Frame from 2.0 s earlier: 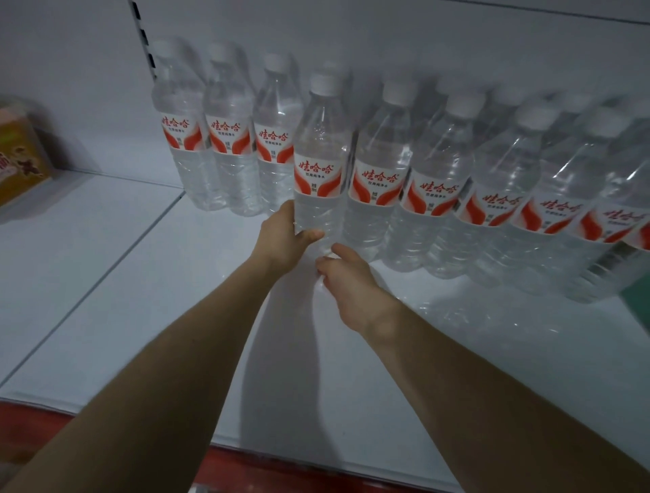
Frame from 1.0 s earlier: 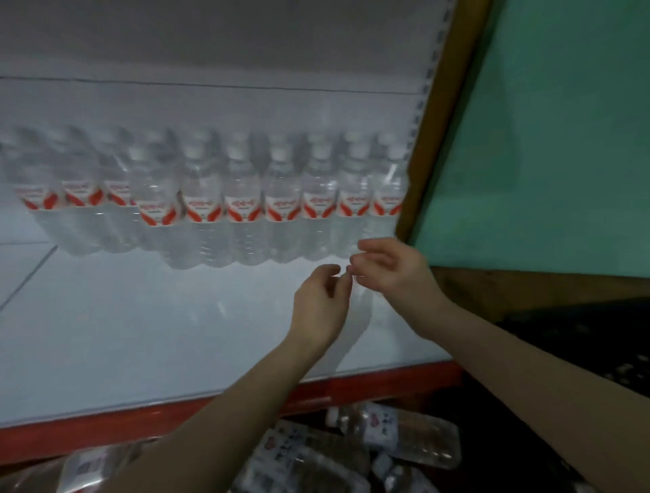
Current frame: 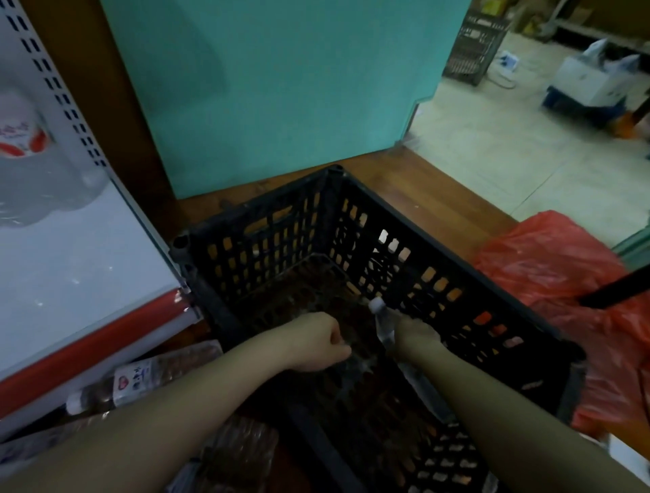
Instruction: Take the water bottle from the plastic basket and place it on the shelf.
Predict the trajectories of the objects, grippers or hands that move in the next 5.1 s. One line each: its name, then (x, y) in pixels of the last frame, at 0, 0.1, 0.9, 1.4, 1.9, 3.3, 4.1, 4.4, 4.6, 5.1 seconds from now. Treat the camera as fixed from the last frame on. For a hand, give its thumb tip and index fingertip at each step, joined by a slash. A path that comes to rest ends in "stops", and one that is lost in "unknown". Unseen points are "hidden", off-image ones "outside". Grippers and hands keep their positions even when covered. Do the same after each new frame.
water bottle with red and white label: (409, 364) (406, 365) (260, 245) outside outside hidden outside outside outside outside
left hand: (351, 346)/(337, 349) (350, 337)/(336, 338) (294, 268)/(286, 246) (48, 249)/outside outside outside outside outside outside outside
right hand: (389, 327)/(398, 320) (393, 334)/(404, 318) (270, 217)/(282, 197) outside outside outside outside outside outside outside

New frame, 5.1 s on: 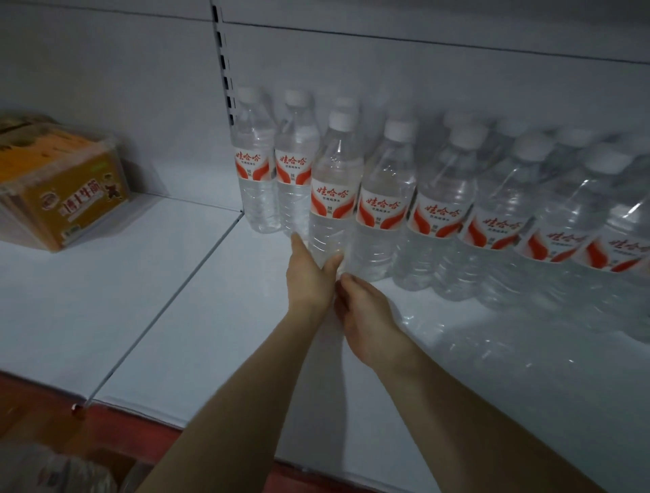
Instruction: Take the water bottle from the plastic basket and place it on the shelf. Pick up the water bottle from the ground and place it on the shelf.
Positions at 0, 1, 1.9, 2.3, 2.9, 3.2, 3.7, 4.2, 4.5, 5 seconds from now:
left hand: (340, 252)/(308, 229) outside outside outside unknown
right hand: (336, 279)/(322, 276) outside outside outside unknown

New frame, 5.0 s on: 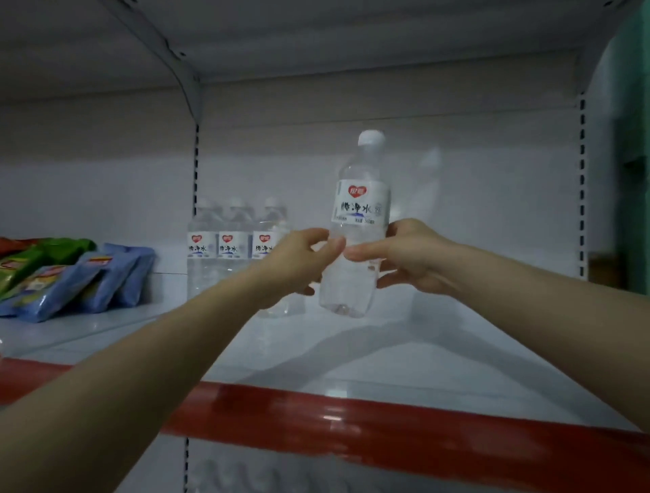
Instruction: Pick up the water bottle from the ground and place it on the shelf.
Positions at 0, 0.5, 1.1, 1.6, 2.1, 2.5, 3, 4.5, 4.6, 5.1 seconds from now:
water bottle with red heart logo: (356, 226) (307, 260) (302, 259) (300, 250) stops
left hand: (344, 237)/(343, 236) (299, 277)/(298, 272) (289, 290)/(290, 284) (284, 262)/(288, 271) (313, 295)/(333, 317) outside unknown
right hand: (343, 257)/(348, 241) (299, 284)/(310, 267) (289, 278)/(298, 268) (309, 262)/(324, 261) (319, 341)/(318, 345) outside unknown

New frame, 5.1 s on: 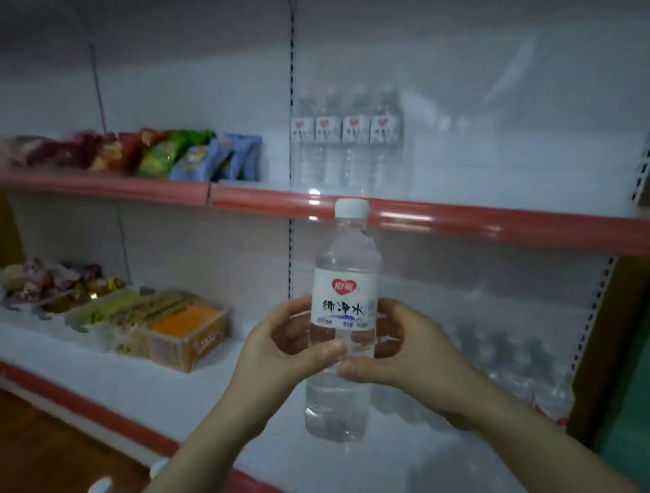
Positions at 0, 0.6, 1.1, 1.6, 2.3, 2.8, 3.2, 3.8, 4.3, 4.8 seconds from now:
water bottle with red heart logo: (343, 322) (383, 77) (433, 130) (418, 140) (415, 139) (417, 129) stops
left hand: (348, 354)/(327, 303) (375, 72)/(366, 75) (424, 135)/(423, 135) (411, 150)/(399, 160) (403, 152)/(397, 164) (415, 98)/(405, 125) (388, 121)/(385, 153) outside outside outside
right hand: (336, 374)/(345, 310) (371, 101)/(385, 84) (423, 149)/(435, 133) (408, 157)/(421, 142) (410, 159)/(408, 155) (423, 105)/(424, 110) (396, 138)/(395, 142) outside outside outside

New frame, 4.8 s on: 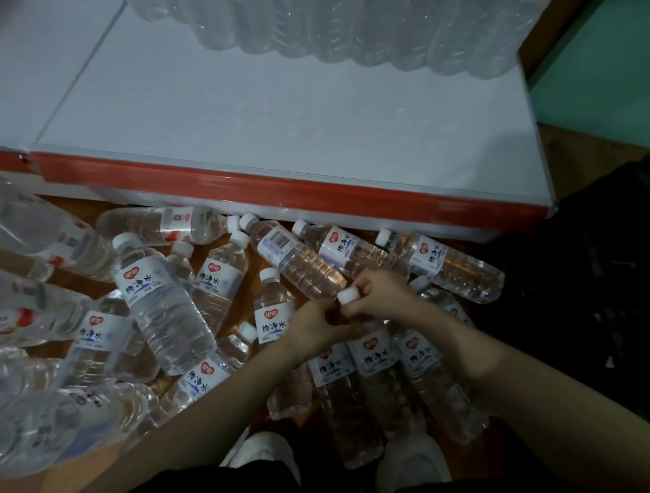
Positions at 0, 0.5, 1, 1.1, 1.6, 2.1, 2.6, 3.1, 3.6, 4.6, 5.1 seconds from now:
water bottle with red heart logo: (381, 371) (349, 308) (175, 192) (90, 124) hidden hidden hidden hidden hidden hidden hidden
left hand: (363, 325)/(356, 315) (355, 297)/(339, 248) (188, 148)/(181, 88) (139, 123)/(130, 43) unknown
right hand: (343, 314)/(347, 295) (341, 265)/(341, 222) (259, 261)/(254, 206) (223, 227)/(226, 169) unknown

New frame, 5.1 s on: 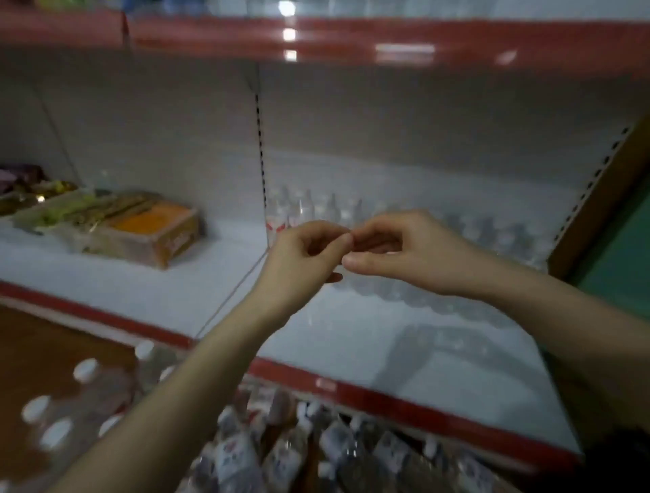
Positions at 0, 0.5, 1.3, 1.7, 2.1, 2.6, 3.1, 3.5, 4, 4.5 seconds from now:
water bottle with red heart logo: outside outside outside outside outside (307, 474) (175, 238) hidden outside outside
left hand: (350, 234)/(362, 239) (336, 488)/outside outside outside outside/(323, 485) (330, 492)/(311, 425) (292, 287)/(268, 213) outside outside outside
right hand: (339, 260)/(337, 250) outside outside outside/(339, 479) (334, 479)/(333, 456) outside/(311, 450) (289, 323)/(281, 260) outside outside outside

